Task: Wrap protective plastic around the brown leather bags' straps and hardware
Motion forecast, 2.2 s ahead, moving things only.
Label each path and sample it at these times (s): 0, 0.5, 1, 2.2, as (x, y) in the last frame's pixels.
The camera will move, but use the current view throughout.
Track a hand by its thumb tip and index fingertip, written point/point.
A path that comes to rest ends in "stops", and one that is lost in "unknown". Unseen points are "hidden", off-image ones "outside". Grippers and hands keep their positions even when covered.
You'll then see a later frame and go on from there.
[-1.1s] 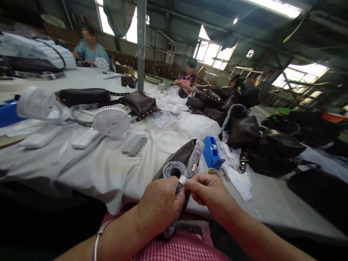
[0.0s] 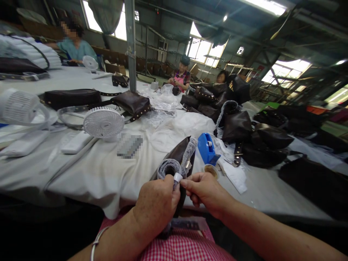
brown leather bag with coiled wrapped strap: (177, 174) (180, 173) (179, 174) (183, 178)
left hand: (176, 185)/(171, 190) (171, 179)/(166, 190) (173, 173)/(172, 181) (175, 165)/(170, 152)
right hand: (179, 180)/(187, 191) (175, 175)/(183, 186) (179, 180)/(177, 182) (195, 177)/(188, 176)

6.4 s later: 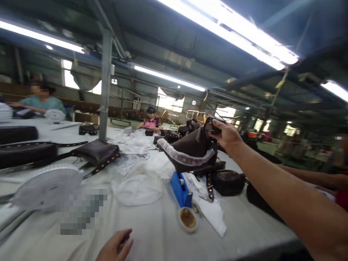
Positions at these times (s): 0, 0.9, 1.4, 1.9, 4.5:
brown leather bag with gold zipper and studded strap: (191, 151) (151, 195) (149, 193) (150, 191) hidden
left hand: (128, 234)/(131, 228) (136, 213)/(131, 206) (132, 204)/(127, 206) (132, 205)/(128, 205) unknown
right hand: (214, 122)/(215, 121) (182, 201)/(177, 203) (172, 249)/(172, 234) (203, 229)/(206, 230) (191, 181)/(192, 179)

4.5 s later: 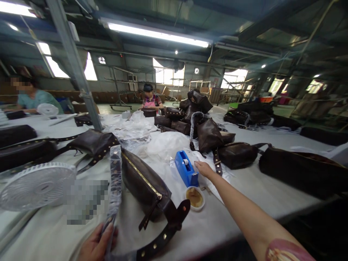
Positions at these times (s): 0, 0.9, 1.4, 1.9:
brown leather bag with gold zipper and studded strap: hidden (124, 205) (128, 198) (122, 250)
right hand: (194, 161)/(194, 158) (165, 218)/(163, 206) (141, 232)/(135, 218) (111, 249)/(107, 255)

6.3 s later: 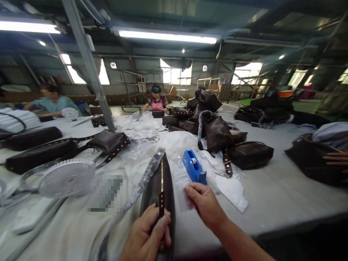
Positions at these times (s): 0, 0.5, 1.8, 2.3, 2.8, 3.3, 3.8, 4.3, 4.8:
brown leather bag with gold zipper and studded strap: hidden (138, 219) (130, 233) (128, 234) (125, 233) (121, 243) (137, 227) (133, 226) (142, 230)
small translucent plastic sleeve: (186, 199) (156, 246) (166, 209) (164, 211) (167, 221) (154, 245) (145, 236) (142, 250) outside
right hand: (187, 185)/(186, 193) outside (165, 218)/(163, 219) (164, 217)/(159, 226) (166, 228)/(167, 245) outside outside unknown

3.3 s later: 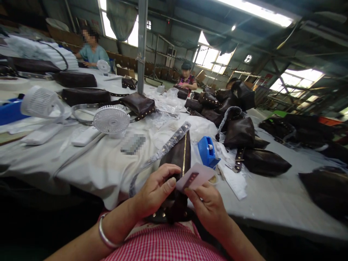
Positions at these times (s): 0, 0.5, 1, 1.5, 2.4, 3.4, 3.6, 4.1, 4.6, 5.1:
brown leather bag with gold zipper and studded strap: (177, 165) (179, 165) (194, 156) (187, 166) (189, 163) (190, 164) (192, 162) (192, 163) (189, 165) (187, 167)
small translucent plastic sleeve: (195, 177) (186, 171) (185, 177) (183, 183) (188, 184) (189, 183) (190, 182) (190, 182) (190, 184) (191, 187)
left hand: (176, 181)/(184, 175) (181, 187)/(182, 191) (200, 197)/(211, 199) (185, 181)/(177, 186) (187, 188)/(178, 193) (189, 181)/(181, 190) (192, 180)/(182, 189) (193, 180)/(182, 189) (191, 185)/(183, 194) (185, 193)/(184, 200)
right hand: (188, 191)/(182, 198) (188, 191)/(184, 189) unknown

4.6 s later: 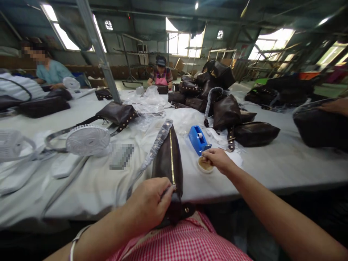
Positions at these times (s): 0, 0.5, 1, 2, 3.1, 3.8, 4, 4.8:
small translucent plastic sleeve: (172, 188) (175, 190) (177, 191) (173, 190) (169, 194) (170, 192) (171, 195) (170, 190)
left hand: (173, 189)/(167, 201) (170, 199)/(171, 206) (173, 198)/(176, 201) (172, 185)/(166, 198) (166, 202)/(165, 206) (169, 203)/(169, 201) (169, 202)/(169, 201) (167, 188)/(163, 201)

